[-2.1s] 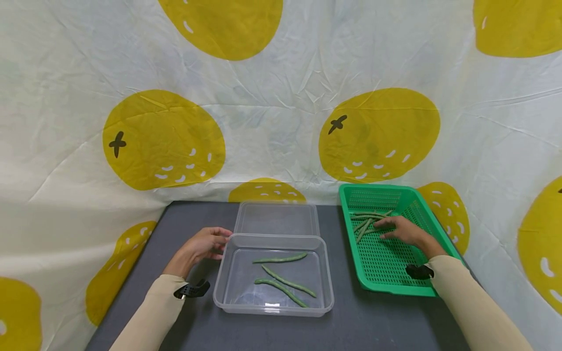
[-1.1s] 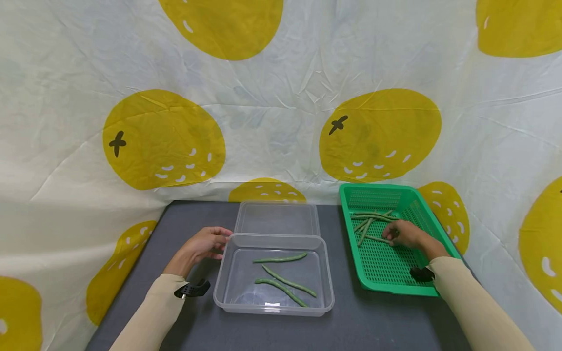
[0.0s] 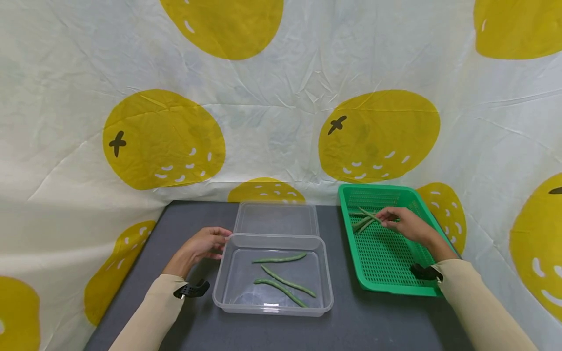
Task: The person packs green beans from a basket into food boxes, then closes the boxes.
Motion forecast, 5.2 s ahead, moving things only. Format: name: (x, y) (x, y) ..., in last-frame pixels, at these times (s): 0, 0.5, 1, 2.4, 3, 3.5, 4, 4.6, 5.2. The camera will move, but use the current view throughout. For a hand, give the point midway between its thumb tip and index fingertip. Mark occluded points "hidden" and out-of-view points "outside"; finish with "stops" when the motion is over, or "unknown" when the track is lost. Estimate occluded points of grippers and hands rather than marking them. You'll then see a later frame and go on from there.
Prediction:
green bean: (371, 214) (363, 215) (351, 217) (311, 238) (293, 251) (287, 279) stops
right hand: (386, 222) (379, 222) (369, 224) (329, 244) (311, 255) (310, 254) (328, 245) (353, 226) (370, 219)

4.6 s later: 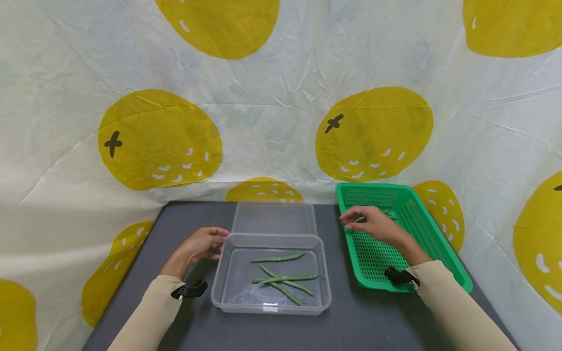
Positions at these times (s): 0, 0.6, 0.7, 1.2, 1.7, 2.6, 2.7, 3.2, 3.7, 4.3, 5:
green bean: (368, 213) (368, 213) (368, 213) (368, 213) (366, 216) (365, 213) (367, 215) (373, 223) (375, 220) (367, 213) (354, 216)
right hand: (350, 225) (368, 217) (371, 217) (375, 220) (375, 220) (381, 222) (380, 223) (383, 224) (382, 224) (378, 222) (367, 227)

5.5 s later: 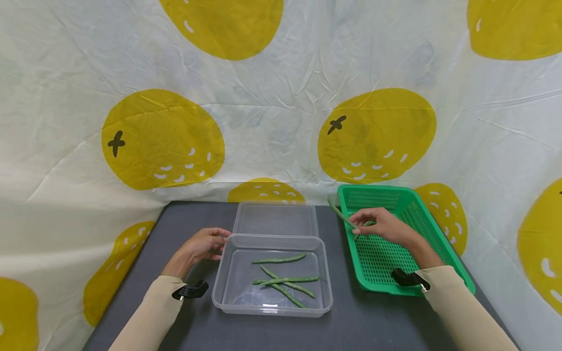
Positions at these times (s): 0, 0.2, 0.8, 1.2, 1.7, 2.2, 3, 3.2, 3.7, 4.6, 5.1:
green bean: (343, 217) (338, 218) (316, 228) (308, 236) (297, 247) (287, 258) (284, 283) stops
right hand: (359, 229) (355, 229) (338, 236) (330, 243) (322, 253) (312, 262) (322, 248) (330, 241) (348, 225) (371, 214) (376, 213)

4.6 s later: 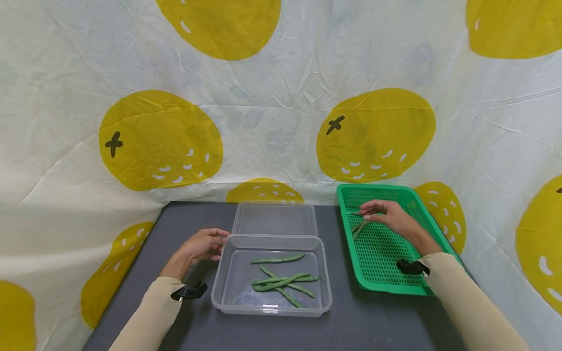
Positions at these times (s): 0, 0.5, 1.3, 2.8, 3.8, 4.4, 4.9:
green bean: (371, 214) (371, 214) (372, 216) (376, 222) (351, 214) (333, 221) (320, 228)
right hand: (369, 214) (375, 213) (382, 219) (383, 224) (365, 223) (350, 230) (337, 235)

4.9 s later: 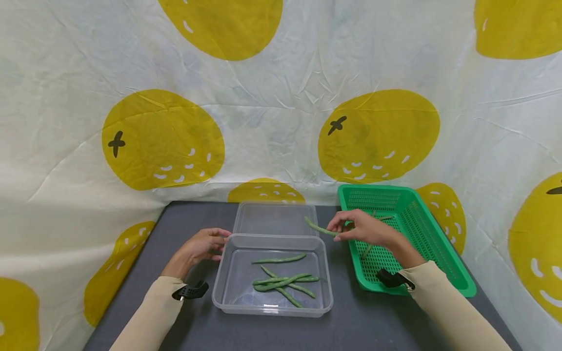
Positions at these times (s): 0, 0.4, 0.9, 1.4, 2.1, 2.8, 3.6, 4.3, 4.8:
green bean: (321, 229) (309, 236) (295, 249) (286, 264) stops
right hand: (338, 236) (327, 242) (313, 254) (305, 259) (337, 241) (363, 226) (381, 229) (384, 239) (386, 245)

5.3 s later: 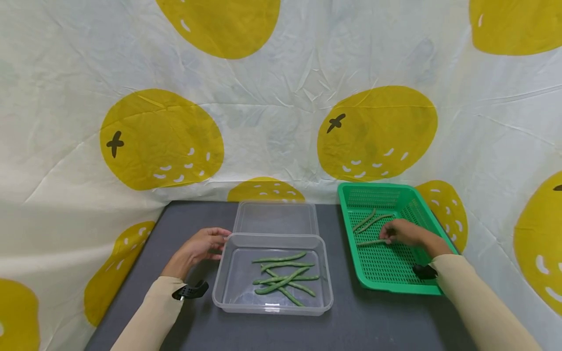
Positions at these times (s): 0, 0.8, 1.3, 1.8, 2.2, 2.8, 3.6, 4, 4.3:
green bean: (372, 242) (363, 229) (353, 227) (341, 229) (331, 229) (314, 238) (288, 260) (280, 269) (287, 277)
right hand: (391, 242) (384, 234) (374, 232) (362, 233) (352, 235) (336, 244) (310, 262) (301, 263) (308, 257)

